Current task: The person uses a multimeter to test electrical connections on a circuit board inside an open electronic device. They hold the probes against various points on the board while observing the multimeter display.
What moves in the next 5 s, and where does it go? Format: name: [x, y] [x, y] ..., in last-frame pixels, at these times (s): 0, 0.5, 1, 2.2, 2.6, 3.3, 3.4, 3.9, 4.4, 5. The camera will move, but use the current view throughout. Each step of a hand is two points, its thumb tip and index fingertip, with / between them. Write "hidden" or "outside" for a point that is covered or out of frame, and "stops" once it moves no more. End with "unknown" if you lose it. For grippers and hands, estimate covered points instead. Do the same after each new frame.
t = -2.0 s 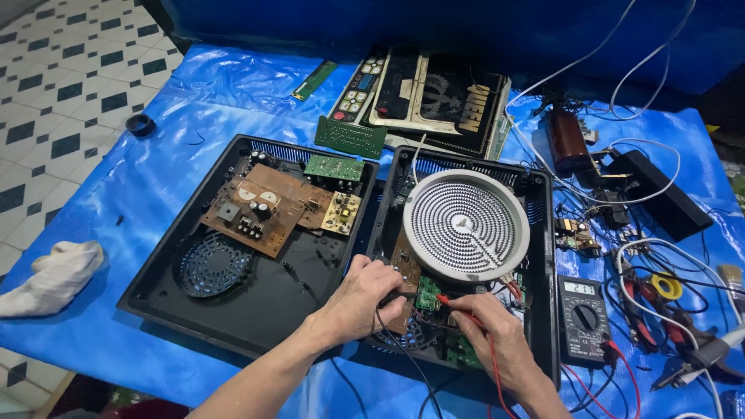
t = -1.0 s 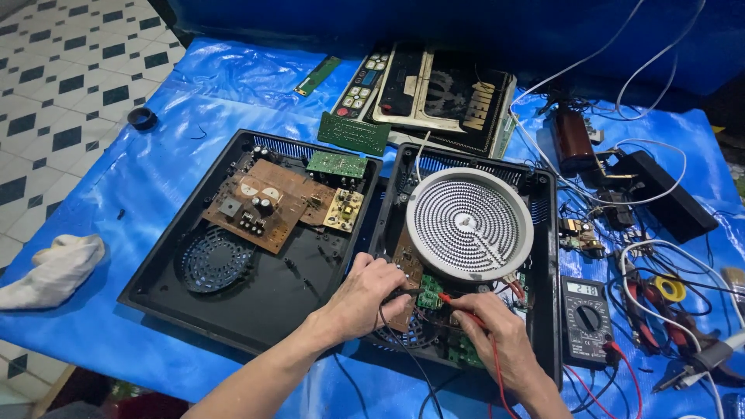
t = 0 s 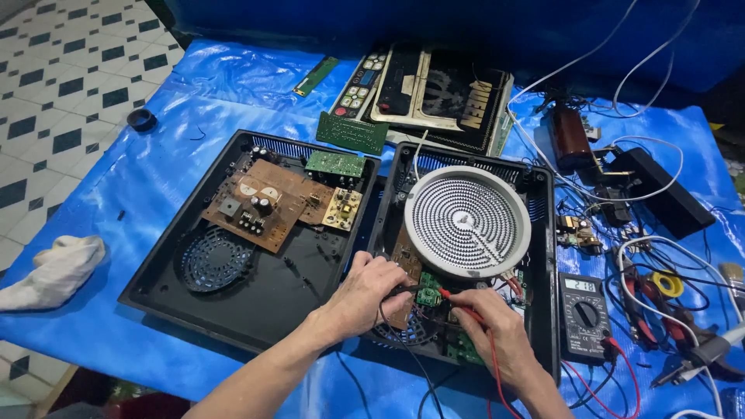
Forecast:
left hand: [410, 297]/[406, 289] [410, 302]/[407, 296] [408, 300]/[402, 299] [406, 295]/[400, 292] [405, 295]/[398, 293] [393, 289]/[388, 288] [392, 291]/[385, 292] [390, 291]/[384, 293] [408, 296]/[399, 292] [410, 293]/[407, 286]

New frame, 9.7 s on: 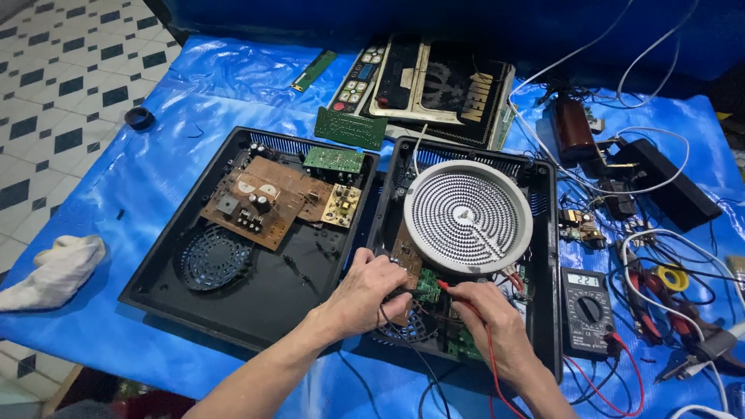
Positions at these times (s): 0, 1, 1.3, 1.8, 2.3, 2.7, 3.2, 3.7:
red multimeter probe: [461, 300] [461, 303] [461, 303] [460, 302] [532, 298] [583, 290] [587, 289] [482, 306]
black multimeter probe: [396, 292] [396, 292] [396, 292] [400, 294] [427, 311] [453, 317] [450, 311] [422, 301]
left hand: [408, 295]/[402, 294] [409, 294]/[397, 294] [409, 294]/[400, 296] [418, 301]/[413, 293] [439, 309]/[437, 304] [457, 318]/[468, 309] [456, 316]/[467, 306] [405, 309]/[422, 298]
right hand: [454, 306]/[448, 289] [456, 307]/[449, 297] [454, 308]/[448, 297] [452, 309]/[449, 296] [519, 307]/[522, 288] [593, 317]/[571, 287] [576, 301]/[577, 286] [475, 316]/[470, 305]

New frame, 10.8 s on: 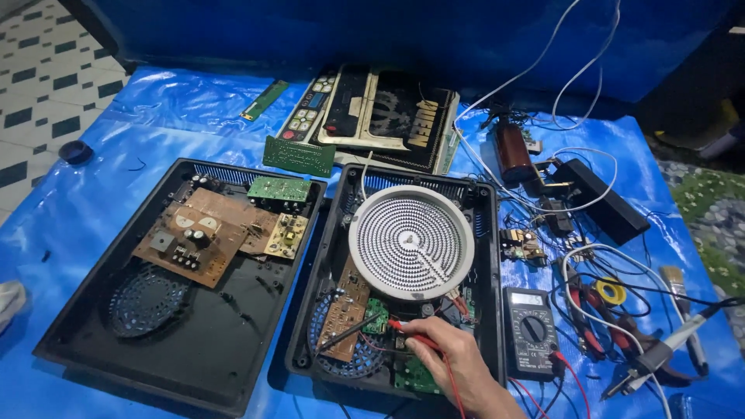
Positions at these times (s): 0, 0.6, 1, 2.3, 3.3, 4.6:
red multimeter probe: [414, 335] [416, 335] [536, 311] [519, 306] [517, 300] [383, 322]
black multimeter probe: [348, 333] [348, 333] [348, 333] hidden [339, 321] [328, 321]
right hand: [408, 343]/[400, 326] [410, 343]/[403, 327] [529, 321]/[527, 300] [451, 325]/[453, 314] [525, 311]/[527, 304] [412, 339]/[389, 332]

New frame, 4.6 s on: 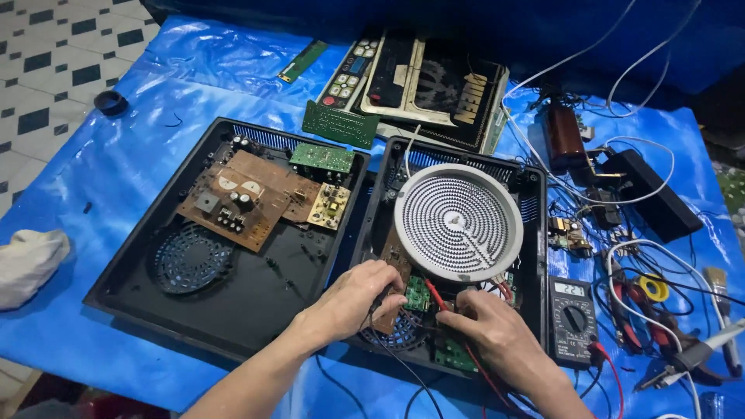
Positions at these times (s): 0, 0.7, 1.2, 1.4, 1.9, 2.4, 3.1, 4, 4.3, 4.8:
right hand: [460, 320]/[439, 311] [450, 317]/[441, 297] [441, 316]/[433, 296] [440, 316]/[432, 295] [438, 317]/[430, 295] [440, 318]/[432, 303] [438, 320]/[429, 293] [439, 321]/[431, 305] [433, 325]/[425, 305] [441, 318]/[432, 299]

